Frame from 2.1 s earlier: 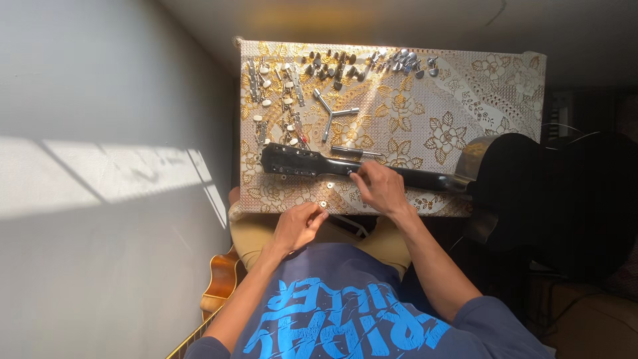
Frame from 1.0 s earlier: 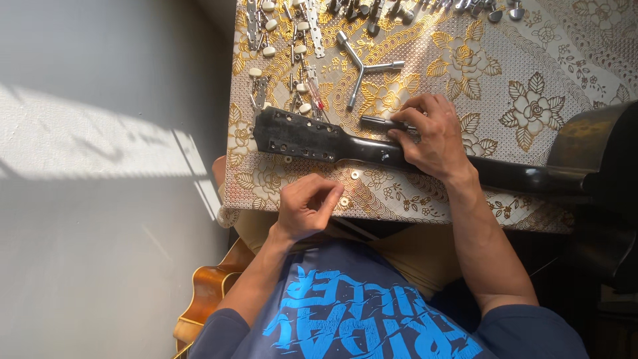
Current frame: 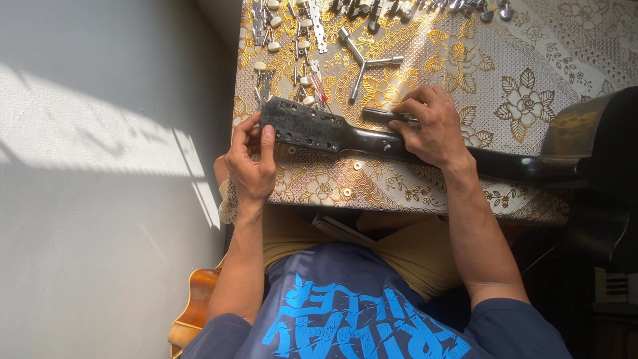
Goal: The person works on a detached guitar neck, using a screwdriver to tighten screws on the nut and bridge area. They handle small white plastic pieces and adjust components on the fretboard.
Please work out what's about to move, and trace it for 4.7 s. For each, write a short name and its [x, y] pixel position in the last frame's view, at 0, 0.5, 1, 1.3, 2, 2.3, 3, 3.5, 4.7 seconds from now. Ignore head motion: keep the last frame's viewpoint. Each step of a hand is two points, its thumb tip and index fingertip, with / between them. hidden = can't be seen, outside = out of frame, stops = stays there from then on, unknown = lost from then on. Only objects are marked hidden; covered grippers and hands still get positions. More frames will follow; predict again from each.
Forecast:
black guitar: [508, 167] [502, 111] [479, 72] [467, 66] [441, 64] [440, 54] [420, 34] stops
left hand: [266, 129]/[260, 115] [243, 73]/[241, 61] [223, 27]/[221, 20] [224, 34]/[224, 34] [218, 35]/[217, 37] [219, 23]/[215, 22] outside stops
right hand: [391, 121]/[394, 115] [374, 67]/[378, 58] [359, 22]/[361, 13] [355, 23]/[356, 12] [351, 30]/[350, 13] [349, 29]/[349, 8] [347, 22]/[350, 7] [348, 12]/[352, 7] [349, 12]/[353, 8]

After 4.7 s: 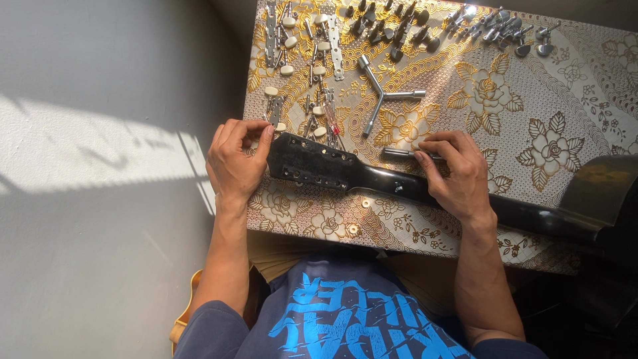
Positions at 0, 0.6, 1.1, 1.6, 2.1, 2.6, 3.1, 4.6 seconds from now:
metal tuner mounting plate: [274, 112] [275, 113] [270, 112] [252, 115] [320, 172] [335, 181] [304, 175] [303, 172]
left hand: [273, 125]/[267, 127] [267, 124]/[266, 128] [265, 124]/[262, 125] [245, 129]/[241, 128] [306, 170]/[307, 172] [337, 184]/[338, 181] [281, 176]/[272, 159] [282, 170]/[283, 161]
right hand: [416, 151]/[421, 147] [417, 150]/[421, 146] [417, 150]/[421, 146] [417, 153]/[421, 149] [378, 192]/[376, 176] [344, 188]/[342, 179] [323, 185]/[327, 177] [320, 177]/[321, 172]

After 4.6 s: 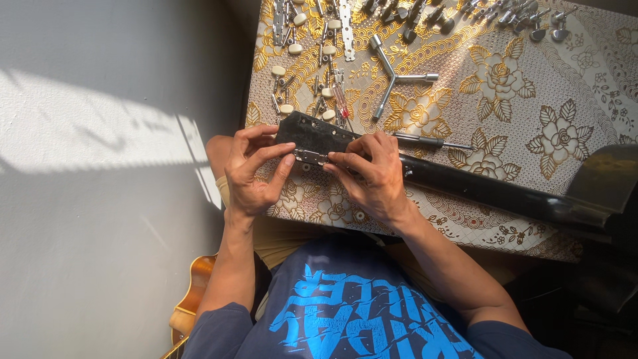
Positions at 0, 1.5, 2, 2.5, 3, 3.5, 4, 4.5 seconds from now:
metal tuner mounting plate: [312, 157] [325, 161] [310, 158] [311, 159] [309, 158] [315, 161] [328, 163] [328, 163]
screwdriver with clear red handle: [341, 104] [354, 71] [334, 182] [336, 183] [335, 182] [345, 181] [398, 190] [391, 183]
tiny metal screw: hidden hidden hidden hidden hidden [252, 111] [313, 181] [316, 180]
left hand: [291, 154]/[292, 145] [290, 156]/[291, 146] [286, 152]/[286, 142] [263, 79]/[265, 76] [268, 82]/[262, 85] [250, 117]/[244, 113] [307, 184]/[303, 174] [312, 186]/[306, 176]
right hand: [329, 163]/[331, 157] [360, 75]/[356, 69] [329, 172]/[308, 161] [328, 175]/[307, 163] [330, 185]/[315, 160] [335, 184]/[321, 167] [425, 199]/[420, 181] [415, 191]/[408, 177]

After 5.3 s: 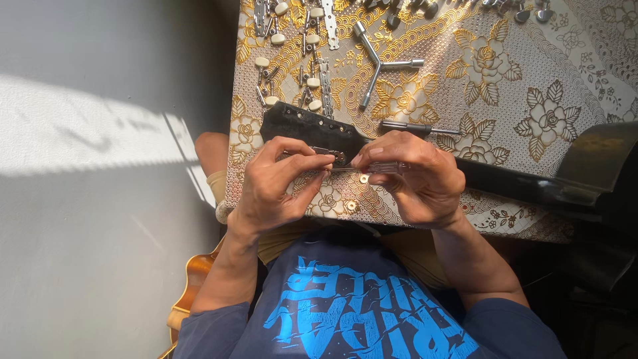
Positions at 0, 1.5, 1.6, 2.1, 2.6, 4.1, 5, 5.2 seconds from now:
metal tuner mounting plate: [321, 153] [317, 153] [317, 153] [317, 152] [318, 153] [310, 153] [308, 155] [304, 154]
screwdriver with clear red handle: [371, 169] [399, 154] [399, 154] [394, 153] [390, 154] [388, 151] [340, 153] [322, 155]
left hand: [323, 170]/[328, 158] [323, 159]/[314, 139] [320, 157]/[314, 140] [317, 157]/[314, 143] [317, 155]/[314, 142] [311, 165]/[293, 126] [292, 155]/[288, 142] [293, 156]/[288, 141]
right hand: [370, 176]/[371, 157] [407, 160]/[413, 141] [407, 159]/[412, 143] [403, 156]/[408, 140] [398, 157]/[402, 142] [394, 154]/[399, 139] [344, 158]/[350, 139] [317, 161]/[319, 143]

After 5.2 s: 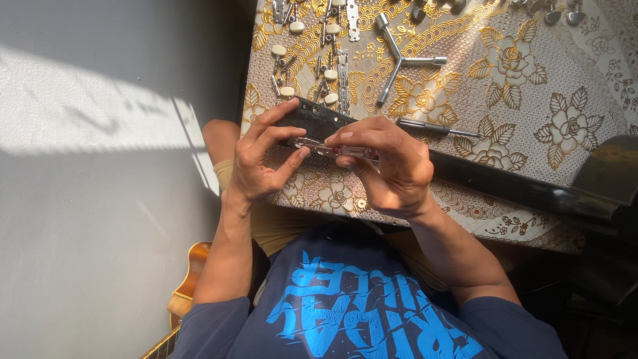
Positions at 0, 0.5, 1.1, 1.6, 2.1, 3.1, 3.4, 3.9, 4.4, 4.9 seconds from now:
screwdriver with clear red handle: [344, 151] [332, 148] [320, 147] [317, 150] [363, 139] [433, 121] [437, 126] [446, 117] [432, 133] [430, 133]
left hand: [308, 149]/[304, 133] [309, 150]/[304, 134] [308, 150]/[304, 133] [302, 149]/[300, 135] [305, 149]/[300, 135] [299, 161]/[292, 125] [303, 158]/[292, 120] [249, 107]/[246, 95] [271, 90]/[269, 83] [276, 89]/[270, 91]
right hand: [338, 157]/[342, 138] [325, 152]/[325, 137] [307, 148]/[307, 138] [296, 139]/[307, 134] [307, 140]/[317, 134] [454, 110]/[450, 117] [459, 114]/[457, 120] [469, 105]/[466, 113] [452, 119]/[450, 125] [448, 119]/[448, 125]

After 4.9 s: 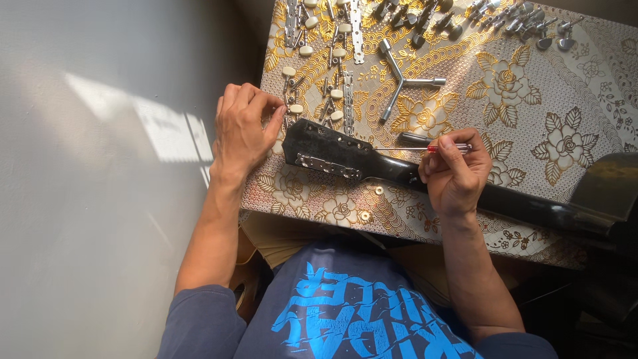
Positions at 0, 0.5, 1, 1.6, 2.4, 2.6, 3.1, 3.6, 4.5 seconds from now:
metal tuner mounting plate: [329, 167] [329, 167] [329, 167] [329, 167] [340, 170] [342, 170] [348, 172] [347, 173] [351, 177]
screwdriver with clear red handle: [429, 149] [432, 147] [414, 190] [405, 186] [387, 182] [383, 181] [378, 179] [372, 181] [365, 181]
tiny metal screw: hidden [266, 136] [327, 175] [338, 178] hidden hidden hidden hidden hidden
left hand: [284, 107]/[278, 108] [258, 131]/[251, 130] [320, 173]/[319, 167] [331, 181]/[330, 173] [351, 171]/[361, 161] [348, 174]/[358, 160] [346, 175]/[354, 155] [345, 174]/[352, 158] [341, 171]/[350, 162]
right hand: [446, 136]/[445, 142] [451, 138]/[450, 141] [435, 192]/[435, 186] [418, 190]/[422, 184] [381, 184]/[385, 179] [375, 184]/[378, 176] [368, 179]/[371, 174] [361, 180]/[364, 177] [366, 186]/[372, 183]

